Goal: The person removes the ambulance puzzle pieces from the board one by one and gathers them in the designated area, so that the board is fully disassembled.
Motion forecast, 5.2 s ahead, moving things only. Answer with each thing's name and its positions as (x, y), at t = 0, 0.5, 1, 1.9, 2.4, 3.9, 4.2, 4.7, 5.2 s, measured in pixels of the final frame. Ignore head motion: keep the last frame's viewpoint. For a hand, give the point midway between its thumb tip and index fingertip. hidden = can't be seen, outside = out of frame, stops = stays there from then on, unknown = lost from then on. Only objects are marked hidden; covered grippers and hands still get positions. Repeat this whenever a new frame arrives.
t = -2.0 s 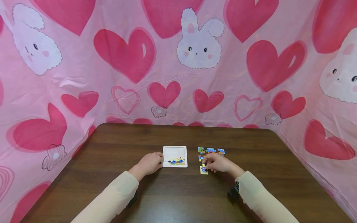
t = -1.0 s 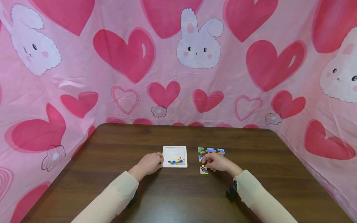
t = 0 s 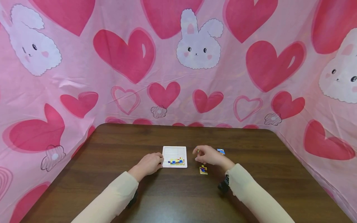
yellow edge puzzle piece with blue wheel: (173, 162) (173, 162) (173, 162) (173, 162) (173, 162) (174, 161) (174, 161) (174, 160) (182, 158)
right hand: (195, 159) (185, 157) (177, 161) (176, 164) (176, 164) (176, 161) (176, 161) (177, 160) (185, 158)

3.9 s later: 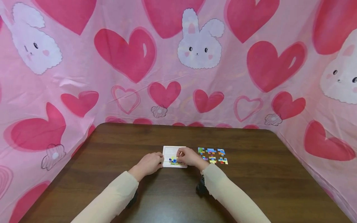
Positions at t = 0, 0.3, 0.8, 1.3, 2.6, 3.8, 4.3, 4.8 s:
yellow edge puzzle piece with blue wheel: (174, 160) (174, 160) (175, 160) (182, 157) (211, 162) (214, 171) stops
right hand: (177, 161) (176, 161) (178, 160) (186, 157) (214, 162) (216, 170) (216, 169) (208, 159)

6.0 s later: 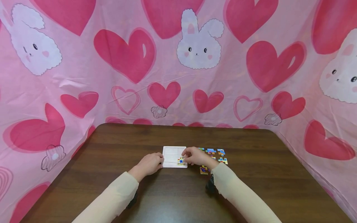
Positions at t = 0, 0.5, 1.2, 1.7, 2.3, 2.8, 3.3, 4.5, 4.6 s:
yellow corner puzzle piece with blue wheel: (181, 162) (181, 162) (181, 161) (181, 161) (181, 161) (182, 160) (187, 158) (208, 160) (212, 161)
right hand: (182, 160) (181, 162) (180, 164) (181, 163) (181, 160) (182, 159) (188, 157) (211, 158) (213, 158)

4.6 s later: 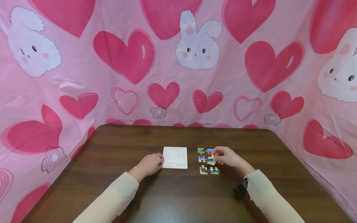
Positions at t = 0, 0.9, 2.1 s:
yellow corner puzzle piece with blue wheel: (211, 160) (227, 169) (226, 171)
right hand: (213, 158) (228, 166) (226, 169)

